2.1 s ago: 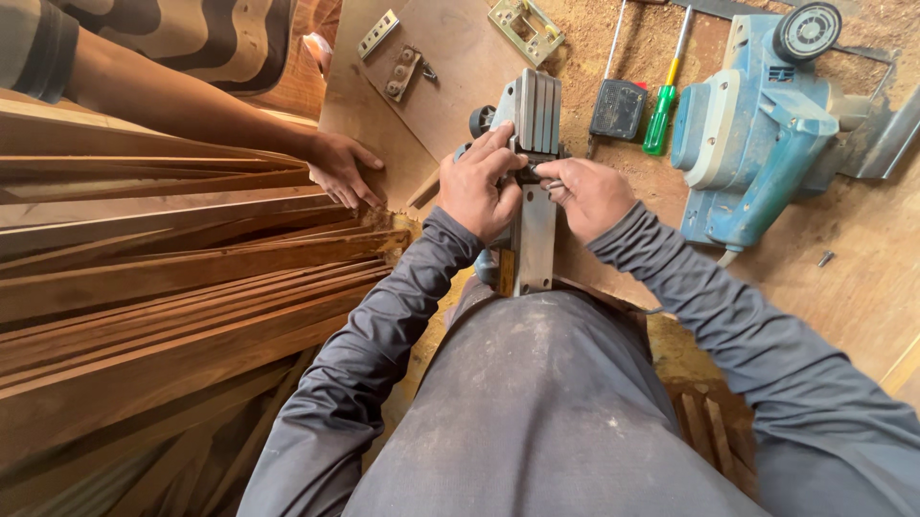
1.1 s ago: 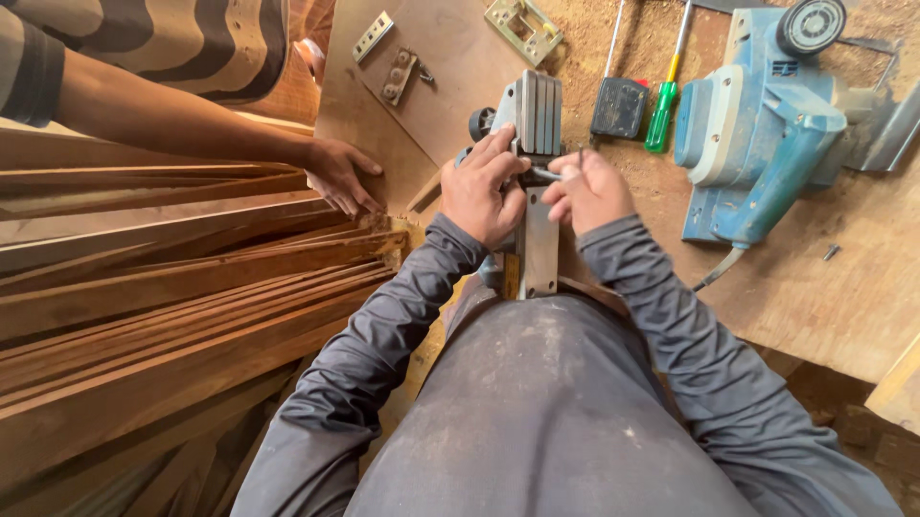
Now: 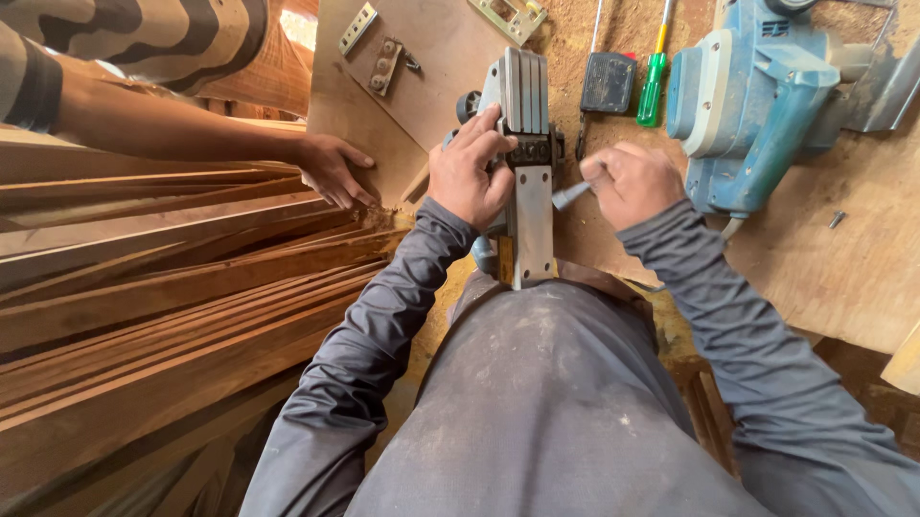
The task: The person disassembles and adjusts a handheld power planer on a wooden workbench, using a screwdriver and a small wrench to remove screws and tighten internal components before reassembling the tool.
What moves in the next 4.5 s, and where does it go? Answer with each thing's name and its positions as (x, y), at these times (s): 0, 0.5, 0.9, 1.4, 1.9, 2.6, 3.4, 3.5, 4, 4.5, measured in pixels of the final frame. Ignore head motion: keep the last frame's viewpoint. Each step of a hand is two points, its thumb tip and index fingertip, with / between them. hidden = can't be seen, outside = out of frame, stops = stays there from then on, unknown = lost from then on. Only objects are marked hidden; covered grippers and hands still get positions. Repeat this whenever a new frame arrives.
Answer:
metal T-handle socket wrench: (578, 191) (544, 157) (545, 160) (547, 169) (532, 153) (529, 160) (561, 160) (548, 160) (542, 157) (565, 156)
right hand: (583, 160)/(588, 154) (560, 166)/(548, 147) (558, 159)/(541, 145) (550, 188)/(528, 148) (532, 181)/(529, 144) (536, 159)/(535, 149) (576, 168)/(572, 152) (568, 171)/(558, 157) (564, 163)/(552, 152) (578, 151)/(571, 143)

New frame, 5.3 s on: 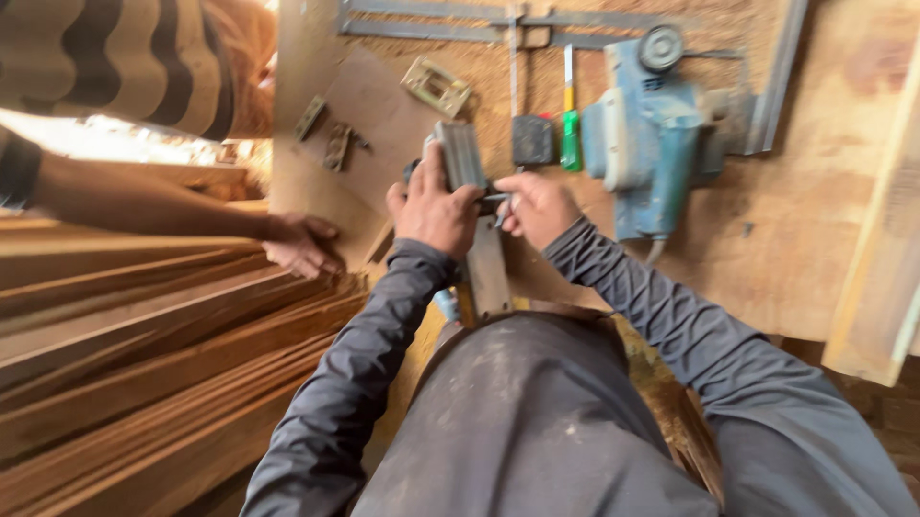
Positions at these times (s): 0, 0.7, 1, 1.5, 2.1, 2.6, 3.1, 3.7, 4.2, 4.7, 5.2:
metal T-handle socket wrench: (502, 200) (503, 202) (504, 206) (503, 200) (502, 192) hidden hidden (509, 190) (494, 202) (487, 200) (482, 202)
left hand: (473, 209)/(476, 192) (476, 207)/(480, 191) (474, 208)/(477, 194) (481, 198)/(478, 181) (482, 199)/(479, 185) (485, 201)/(482, 186) (472, 203)/(478, 189) (461, 197)/(414, 148) (457, 196)/(417, 163) stops
right hand: (513, 197)/(498, 184) (508, 193)/(499, 184) (514, 204)/(505, 191) (513, 194)/(493, 173) (500, 191)/(511, 144) (495, 196)/(497, 152) (503, 224)/(506, 218) (512, 184)/(520, 194) (511, 200)/(506, 195) (506, 202)/(500, 198) (494, 207)/(487, 198)

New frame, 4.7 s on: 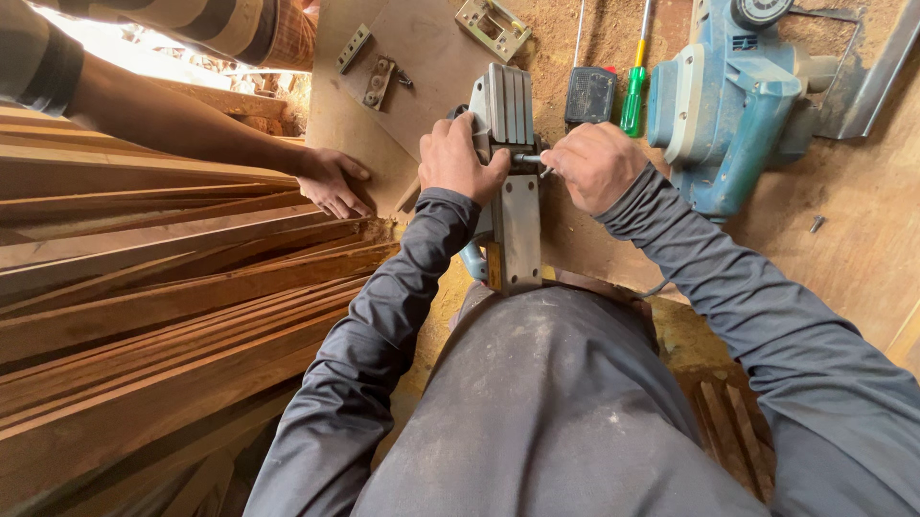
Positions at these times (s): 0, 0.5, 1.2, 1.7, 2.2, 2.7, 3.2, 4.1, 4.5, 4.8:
right hand: (556, 163)/(550, 158) (541, 168)/(534, 157) (537, 144)/(540, 154) (552, 137)/(549, 145) (564, 166)/(560, 153) (556, 167)/(549, 158) (551, 156)/(548, 144) (551, 156)/(549, 145) (545, 159)/(537, 151) (537, 159)/(537, 145)

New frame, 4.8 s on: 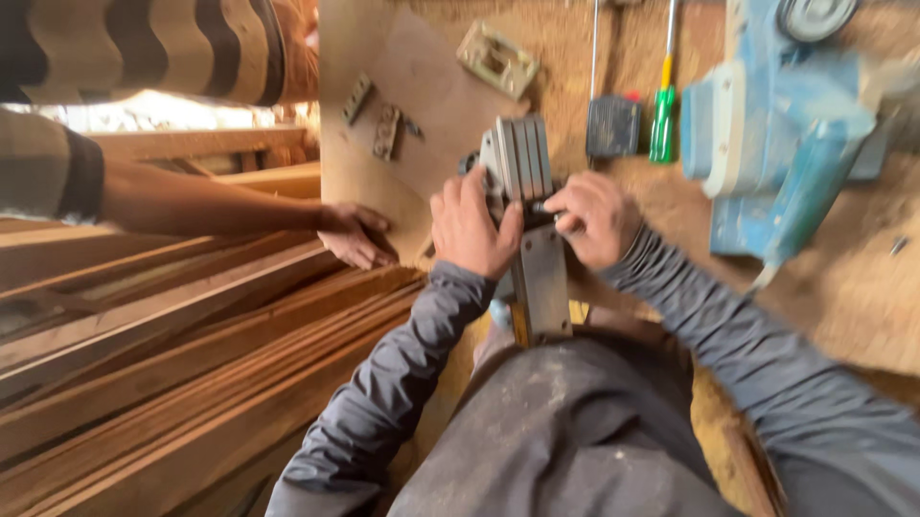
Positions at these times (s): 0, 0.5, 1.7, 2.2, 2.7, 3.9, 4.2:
grey power planer: (530, 228) (531, 230) (528, 213) (538, 210) (534, 203) (624, 161) (619, 150)
metal T-handle socket wrench: (548, 210) (514, 234) (560, 220) outside outside outside outside
left hand: (514, 208)/(481, 166) (514, 205)/(475, 160) (515, 192)/(477, 153) (516, 243)/(471, 192) (495, 231)/(479, 184) (485, 195)/(509, 129) (467, 229)/(503, 160)
right hand: (556, 212)/(555, 200) (553, 209)/(553, 192) (595, 164)/(588, 179) outside (889, 271)/(913, 245) (789, 80)/(779, 76) (768, 43)/(777, 38)

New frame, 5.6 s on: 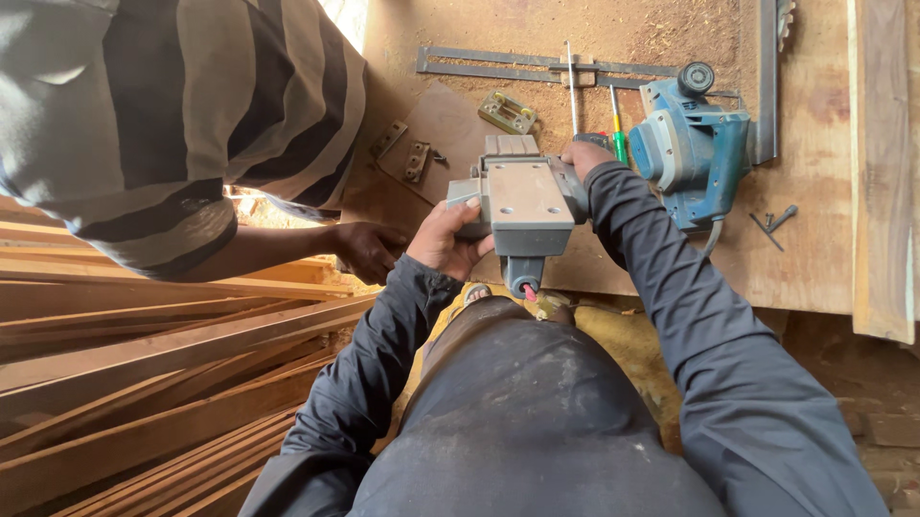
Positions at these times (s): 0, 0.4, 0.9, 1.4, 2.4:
grey power planer: (519, 194) (513, 196) (512, 197) (518, 180) (549, 184)
left hand: (471, 202)/(486, 192) (466, 205)/(485, 198) (467, 204)/(485, 199) (469, 212)/(475, 183) (505, 241)/(491, 184)
right hand: (567, 157)/(567, 158) (559, 159)/(561, 159) (555, 159)/(556, 159) (576, 144)/(570, 148) (624, 145)/(609, 131)

